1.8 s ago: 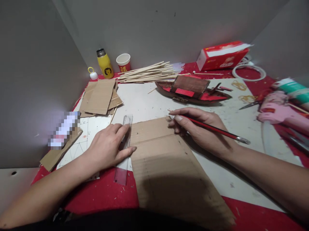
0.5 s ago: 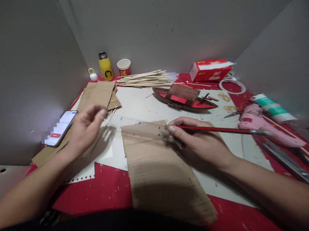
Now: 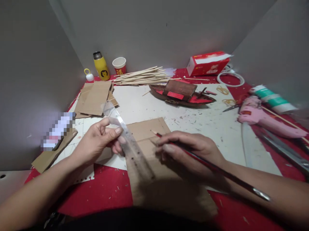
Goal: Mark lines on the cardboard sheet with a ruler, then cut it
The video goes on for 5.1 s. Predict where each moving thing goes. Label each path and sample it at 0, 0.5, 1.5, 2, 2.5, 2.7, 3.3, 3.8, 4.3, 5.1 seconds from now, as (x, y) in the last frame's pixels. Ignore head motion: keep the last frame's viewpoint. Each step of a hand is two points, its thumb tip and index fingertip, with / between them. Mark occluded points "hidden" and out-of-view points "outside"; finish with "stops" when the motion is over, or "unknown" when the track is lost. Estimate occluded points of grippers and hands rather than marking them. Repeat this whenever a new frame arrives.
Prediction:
clear plastic ruler: (125, 133) (131, 156) (134, 156) (132, 154) stops
red and black pencil: (209, 164) (200, 141) (197, 142) (193, 142) (196, 140) (201, 131) (185, 109) (159, 119) (157, 121) (156, 121)
left hand: (126, 130)/(123, 128) (130, 140)/(119, 123) (133, 166)/(136, 134) (133, 168)/(134, 134) (134, 170)/(131, 129) stops
right hand: (159, 148)/(157, 148) (162, 125)/(163, 128) (161, 127)/(161, 129) (161, 128)/(160, 127) (162, 126)/(160, 124) (163, 124)/(157, 124) (151, 113)/(147, 117) (134, 124)/(138, 127) stops

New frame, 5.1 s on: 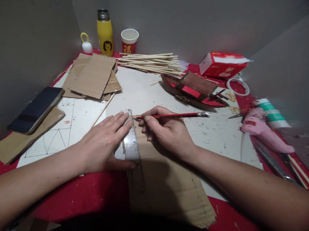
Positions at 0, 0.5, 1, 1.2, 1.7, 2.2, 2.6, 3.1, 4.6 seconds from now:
clear plastic ruler: (132, 148) (133, 148) (133, 148) (133, 148) (133, 148) (133, 148) (134, 148) (133, 149) (126, 151)
red and black pencil: (171, 116) (174, 115) (177, 117) (178, 118) (176, 122) (171, 128) (169, 129) (175, 124) (175, 107)
left hand: (132, 167)/(133, 122) (131, 168)/(132, 122) (132, 167)/(132, 121) (132, 167)/(132, 121) (132, 167)/(132, 122) (133, 167)/(133, 122) (133, 167)/(133, 122) (133, 168)/(132, 122) (127, 162)/(130, 126)
right hand: (143, 116)/(143, 120) (143, 120)/(148, 127) (146, 122)/(150, 130) (147, 126)/(151, 134) (148, 135)/(150, 142) (148, 144)/(151, 152) (149, 150)/(152, 156) (151, 140)/(154, 146) (143, 108)/(142, 111)

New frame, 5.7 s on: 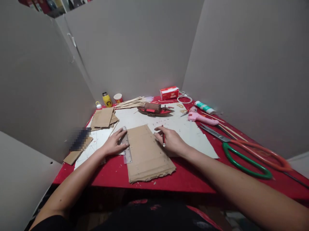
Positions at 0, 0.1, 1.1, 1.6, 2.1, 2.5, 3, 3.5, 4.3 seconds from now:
clear plastic ruler: (127, 146) (125, 146) (129, 142) (129, 142) (129, 142) (126, 146) (121, 146) (123, 151) (119, 149)
red and black pencil: (163, 137) (162, 138) (169, 136) (169, 138) (169, 139) (167, 137) (161, 136) (162, 144) (160, 131)
left hand: (126, 142)/(127, 134) (127, 141)/(127, 133) (134, 140)/(132, 129) (135, 140)/(132, 131) (134, 140)/(132, 130) (131, 141)/(130, 131) (127, 142)/(127, 135) (128, 146)/(128, 138) (122, 147)/(123, 133)
right hand: (155, 134)/(152, 132) (154, 135)/(151, 133) (156, 134)/(156, 132) (156, 137)/(155, 135) (156, 137)/(154, 135) (155, 133)/(154, 131) (151, 131)/(149, 129) (148, 137)/(148, 134) (147, 126)/(144, 122)

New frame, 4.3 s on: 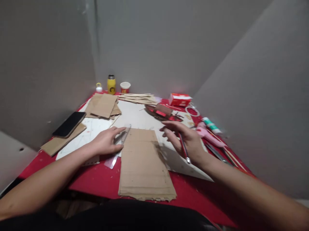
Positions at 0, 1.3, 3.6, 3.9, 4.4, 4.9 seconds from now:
clear plastic ruler: (118, 147) (165, 122) (160, 129) (157, 133) (156, 135) (155, 123)
red and black pencil: (183, 142) (209, 125) (208, 132) (195, 132) (197, 135) (197, 142)
left hand: (123, 146)/(127, 129) (132, 121)/(132, 119) (132, 119)/(131, 114) (142, 135)/(142, 130) (143, 145)/(143, 133) (138, 134)/(137, 127)
right hand: (167, 132)/(162, 125) (183, 119)/(186, 123) (184, 124)/(182, 124) (173, 126)/(170, 127) (175, 127)/(171, 127) (183, 134)/(178, 130)

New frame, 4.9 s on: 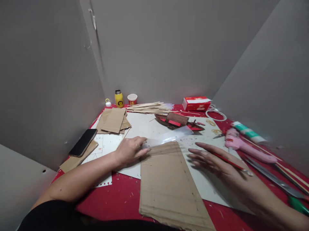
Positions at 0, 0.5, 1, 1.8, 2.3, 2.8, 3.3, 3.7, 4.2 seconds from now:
clear plastic ruler: (167, 137) (166, 139) (161, 142) (160, 144) (157, 142) (163, 139) (173, 130) (172, 133) (166, 138)
red and black pencil: (226, 160) (213, 173) (205, 154) (197, 152) (191, 150) (194, 147) (209, 144) (206, 145) (197, 145)
large marked cardboard sheet: (168, 183) (168, 183) (168, 183) (168, 183) (168, 183) (160, 171) (160, 172) (160, 175) (160, 175)
left hand: (149, 150)/(148, 142) (148, 148)/(148, 140) (149, 151)/(145, 146) (142, 138)/(145, 135) (141, 132)/(143, 132) (145, 139)/(142, 129) (148, 141)/(145, 134) (155, 160)/(156, 146) (158, 168)/(156, 154)
right hand: (203, 150)/(196, 144) (193, 161)/(185, 152) (188, 150)/(184, 135) (184, 149)/(175, 142) (177, 148)/(173, 142) (180, 147)/(178, 140) (189, 142)/(187, 133) (189, 143)/(186, 134) (182, 146)/(179, 139)

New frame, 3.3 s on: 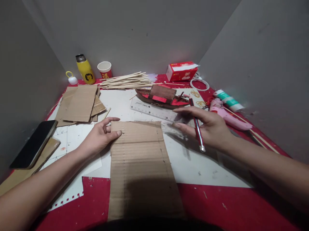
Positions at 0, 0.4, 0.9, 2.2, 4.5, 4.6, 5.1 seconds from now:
clear plastic ruler: (155, 112) (154, 115) (147, 122) (143, 127) stops
red and black pencil: (197, 124) (193, 125) (182, 127) (185, 134) (197, 149) (182, 130) (176, 128)
left hand: (124, 132)/(121, 120) (134, 154)/(136, 135) (138, 162)/(136, 144) (136, 161)/(135, 135) (137, 160)/(132, 134) (136, 160)/(133, 134) (135, 158)/(136, 133)
right hand: (174, 125)/(172, 113) (173, 125)/(170, 114) (165, 129)/(162, 121) (166, 133)/(158, 126) (171, 137)/(160, 122) (167, 130)/(157, 119) (162, 129)/(156, 125)

